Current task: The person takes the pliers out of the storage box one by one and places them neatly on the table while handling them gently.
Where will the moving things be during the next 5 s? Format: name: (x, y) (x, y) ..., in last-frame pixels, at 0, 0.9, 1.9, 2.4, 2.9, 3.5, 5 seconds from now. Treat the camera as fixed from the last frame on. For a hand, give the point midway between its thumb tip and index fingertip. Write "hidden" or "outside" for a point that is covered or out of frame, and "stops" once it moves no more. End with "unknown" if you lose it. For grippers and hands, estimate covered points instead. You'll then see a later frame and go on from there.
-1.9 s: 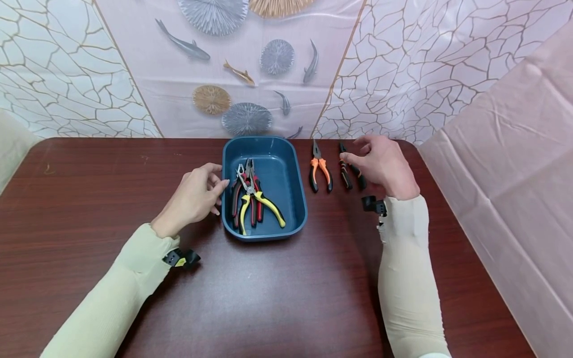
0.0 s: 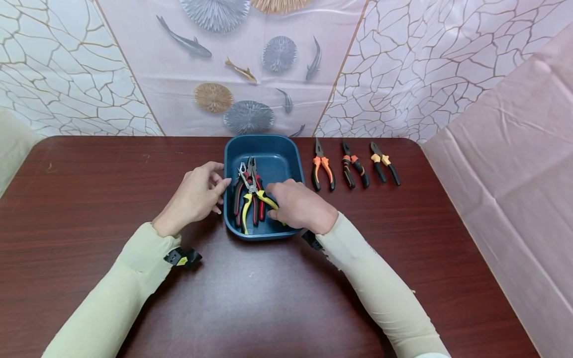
yellow-handled long-nose pliers: (255, 194) (255, 193) (264, 178) (283, 165) (316, 169) (339, 195) (331, 219)
right hand: (274, 206) (279, 203) (286, 186) (303, 179) (336, 190) (363, 217) (352, 234)

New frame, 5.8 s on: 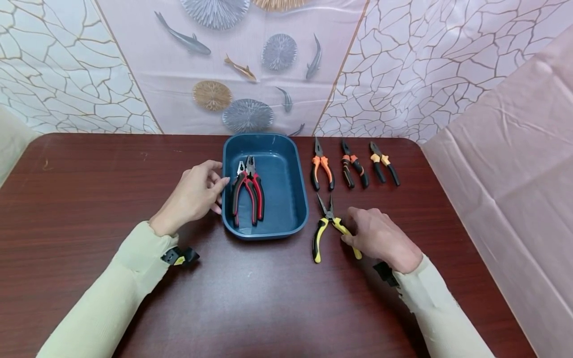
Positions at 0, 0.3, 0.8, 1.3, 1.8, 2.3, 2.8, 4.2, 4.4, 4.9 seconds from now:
red and gray combination pliers: (252, 180) (252, 180) (252, 180) (252, 180) (252, 180) (251, 180) (251, 180) (255, 172) (258, 170) (272, 169)
right hand: (351, 234) (349, 227) (324, 208) (289, 191) (261, 181) (260, 185) (263, 185) (267, 173) (269, 171) (285, 172)

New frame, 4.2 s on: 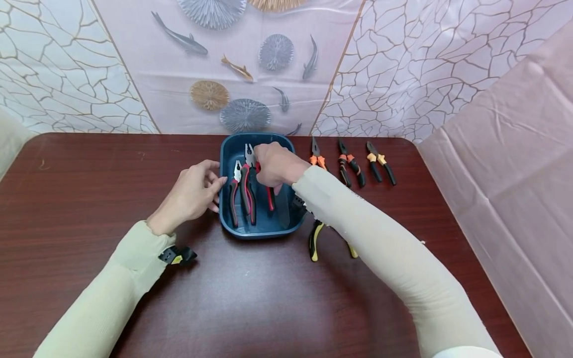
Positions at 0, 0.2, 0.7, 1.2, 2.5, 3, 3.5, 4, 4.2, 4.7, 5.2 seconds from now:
red and gray combination pliers: (252, 171) (256, 169) (269, 169) (291, 169) (359, 196) (372, 206) (370, 214) stops
right hand: (264, 173) (267, 171) (282, 171) (307, 174) (371, 204) (383, 214) (384, 221) (382, 221) stops

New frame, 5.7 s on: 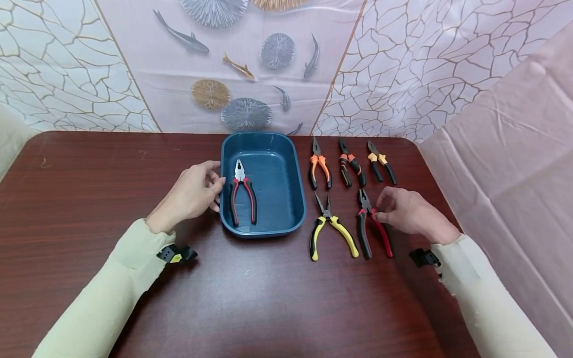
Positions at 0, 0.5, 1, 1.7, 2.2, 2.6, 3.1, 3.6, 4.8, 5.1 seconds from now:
right hand: (380, 213) (375, 203) (362, 196) (345, 181) (325, 175) (303, 175) (278, 171) (257, 176) (250, 187) (250, 187)

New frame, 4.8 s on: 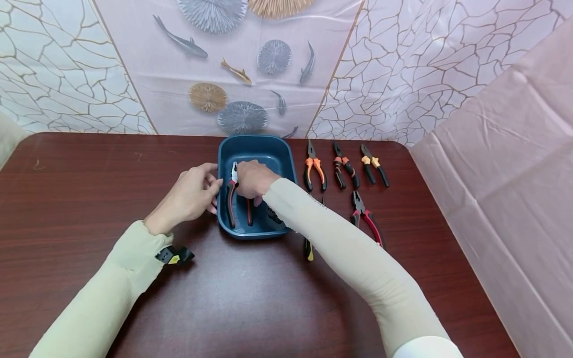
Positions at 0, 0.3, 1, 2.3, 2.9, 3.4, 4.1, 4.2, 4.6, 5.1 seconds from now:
red and gray combination pliers: (237, 186) (238, 186) (238, 183) (261, 169) (287, 166) (305, 166) (333, 174) (337, 175) (346, 183) (356, 188)
right hand: (246, 188) (247, 189) (246, 182) (269, 167) (297, 166) (315, 169) (343, 176) (347, 178) (356, 184) (365, 189)

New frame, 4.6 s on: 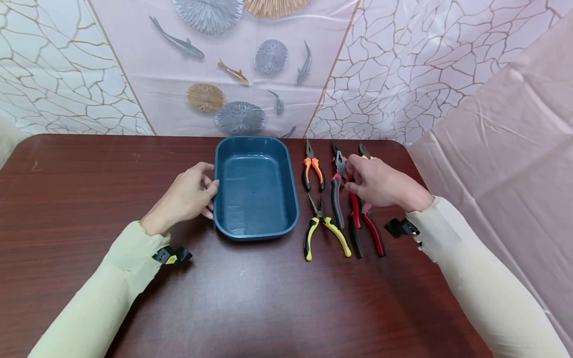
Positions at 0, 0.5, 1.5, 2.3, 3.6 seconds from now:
red and gray combination pliers: (344, 182) (353, 188) (374, 199) (388, 210) (388, 214)
right hand: (353, 183) (362, 188) (379, 200) (395, 212) (395, 213)

